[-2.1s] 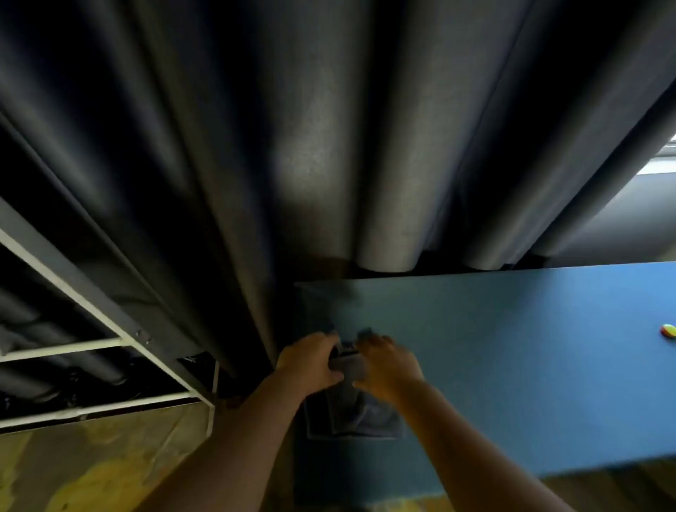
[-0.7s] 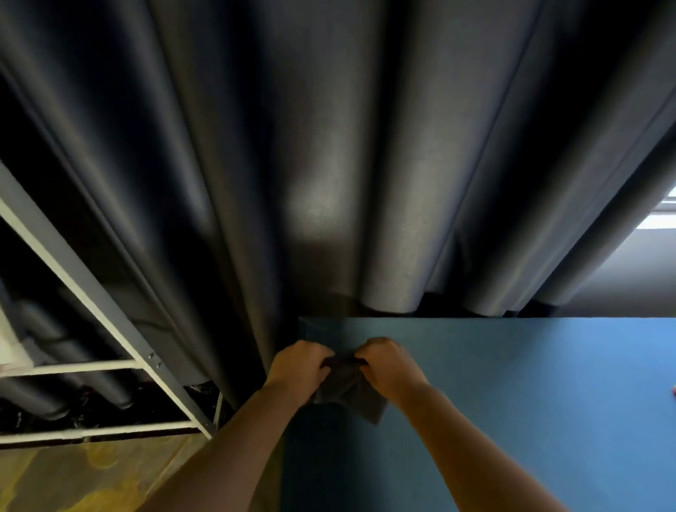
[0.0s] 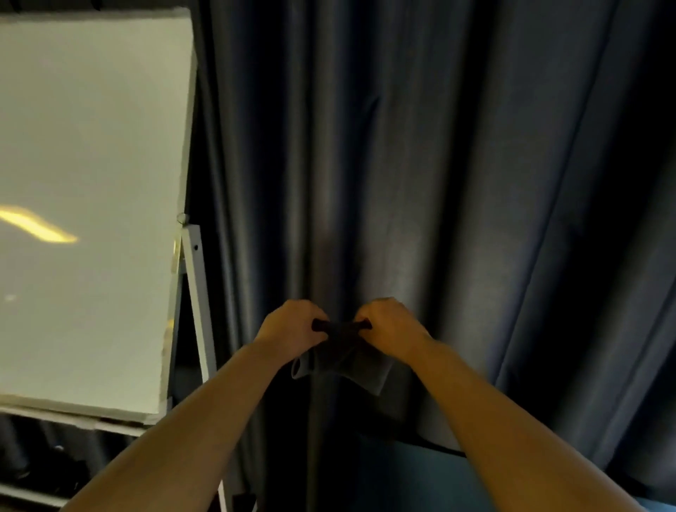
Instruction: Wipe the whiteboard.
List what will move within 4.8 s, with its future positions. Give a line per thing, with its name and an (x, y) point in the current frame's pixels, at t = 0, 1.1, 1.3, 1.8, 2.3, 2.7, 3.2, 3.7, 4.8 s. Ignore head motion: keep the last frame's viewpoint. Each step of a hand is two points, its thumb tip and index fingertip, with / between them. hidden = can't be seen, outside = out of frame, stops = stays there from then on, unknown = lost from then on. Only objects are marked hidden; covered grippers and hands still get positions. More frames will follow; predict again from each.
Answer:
dark grey folded cloth: (342, 353) (101, 256) (124, 233) (170, 144) (172, 83) (174, 92) (171, 94) (163, 131) (174, 146)
left hand: (322, 331)/(328, 320) (77, 238)/(88, 235) (102, 216)/(112, 212) (155, 131)/(161, 124) (157, 70)/(163, 57) (163, 88)/(161, 62) (139, 110)/(124, 71) (140, 138)/(130, 100) (137, 161)/(129, 130)
right hand: (359, 326)/(352, 322) (116, 231)/(116, 228) (135, 210)/(135, 210) (175, 119)/(176, 120) (181, 64)/(182, 55) (165, 89)/(185, 61) (157, 88)/(173, 59) (154, 132)/(172, 106) (169, 148)/(181, 126)

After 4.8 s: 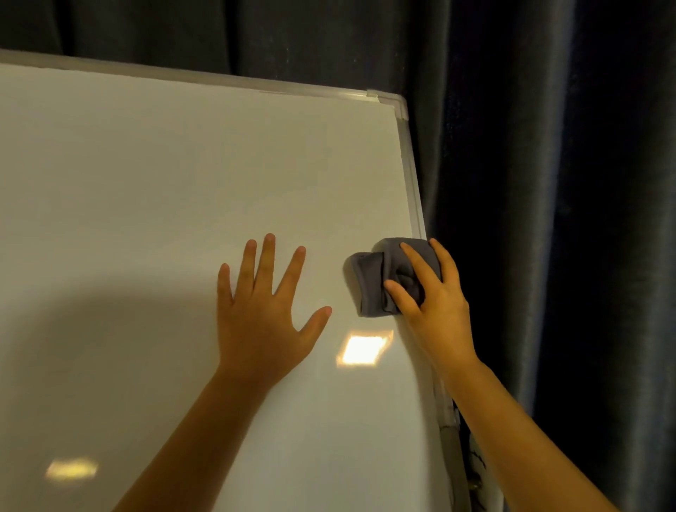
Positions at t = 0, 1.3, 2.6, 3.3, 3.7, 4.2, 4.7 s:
dark grey folded cloth: (395, 278) (405, 407) outside outside outside outside outside
left hand: (326, 307)/(294, 249) (327, 399)/(299, 332) outside/(324, 508) outside outside outside outside
right hand: (391, 282)/(410, 244) (405, 417)/(418, 363) outside outside outside outside outside

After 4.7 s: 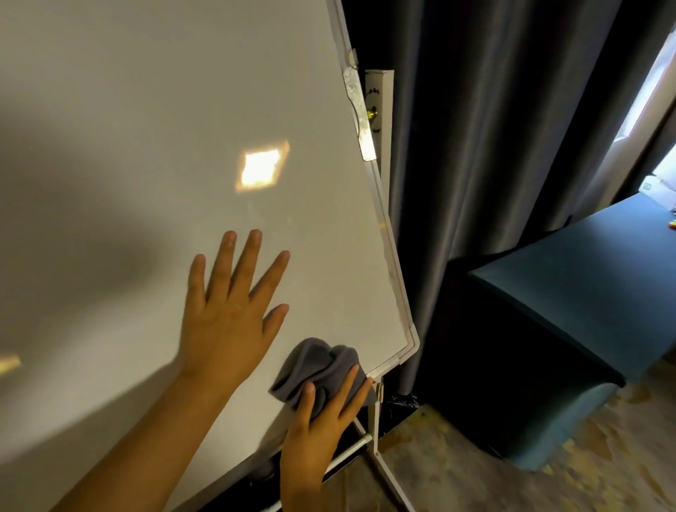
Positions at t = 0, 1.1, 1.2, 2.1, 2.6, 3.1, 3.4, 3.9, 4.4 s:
dark grey folded cloth: (322, 378) (210, 449) (185, 464) (178, 464) outside outside outside outside outside
left hand: (287, 303)/(276, 245) (186, 377)/(198, 303) (176, 381)/(186, 308) (70, 435)/(86, 356) outside/(11, 403) outside outside outside outside
right hand: (306, 382)/(355, 363) (181, 451)/(240, 419) (151, 473)/(226, 429) (151, 466)/(218, 441) outside/(105, 506) outside outside outside outside

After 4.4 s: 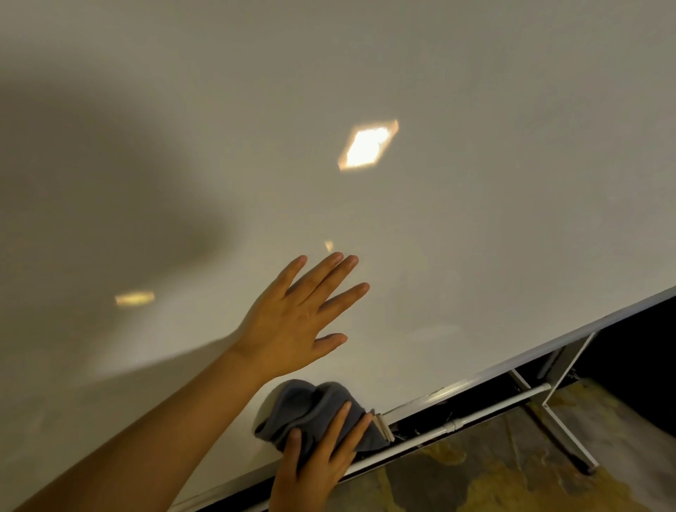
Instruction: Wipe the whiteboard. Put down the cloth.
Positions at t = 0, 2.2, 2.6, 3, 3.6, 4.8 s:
dark grey folded cloth: (319, 421) outside outside (64, 508) (22, 437) (270, 438)
left hand: (351, 332)/(364, 272) (24, 445)/(41, 382) outside outside/(6, 388) outside/(14, 406) (165, 372)/(220, 281)
right hand: (300, 413)/(347, 389) outside/(110, 470) outside outside/(79, 463) outside/(17, 385) (398, 380)/(412, 274)

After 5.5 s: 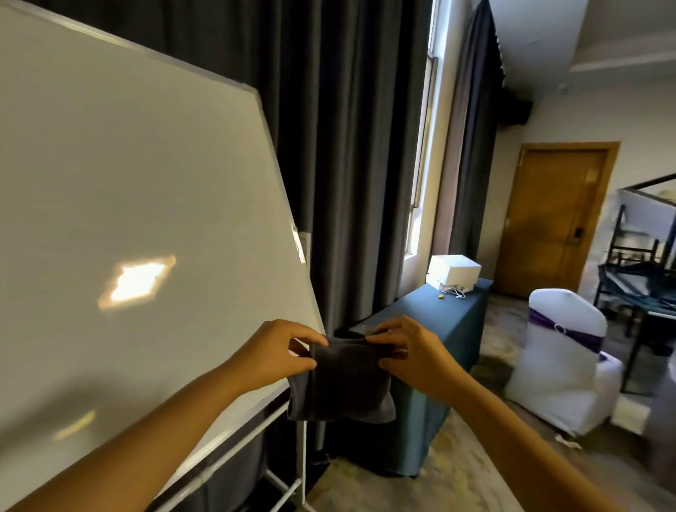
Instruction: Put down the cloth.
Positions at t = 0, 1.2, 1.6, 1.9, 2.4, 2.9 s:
dark grey folded cloth: (343, 378) (446, 287) (436, 289) (431, 292) (419, 323) (410, 335)
left hand: (318, 357)/(333, 339) (433, 284)/(439, 272) (424, 287)/(426, 279) (421, 290)/(422, 283) (407, 320)/(407, 315) (399, 332)/(398, 328)
right hand: (381, 357)/(367, 334) (459, 280)/(451, 270) (448, 281)/(440, 274) (441, 284)/(433, 280) (427, 314)/(420, 314) (416, 325)/(409, 325)

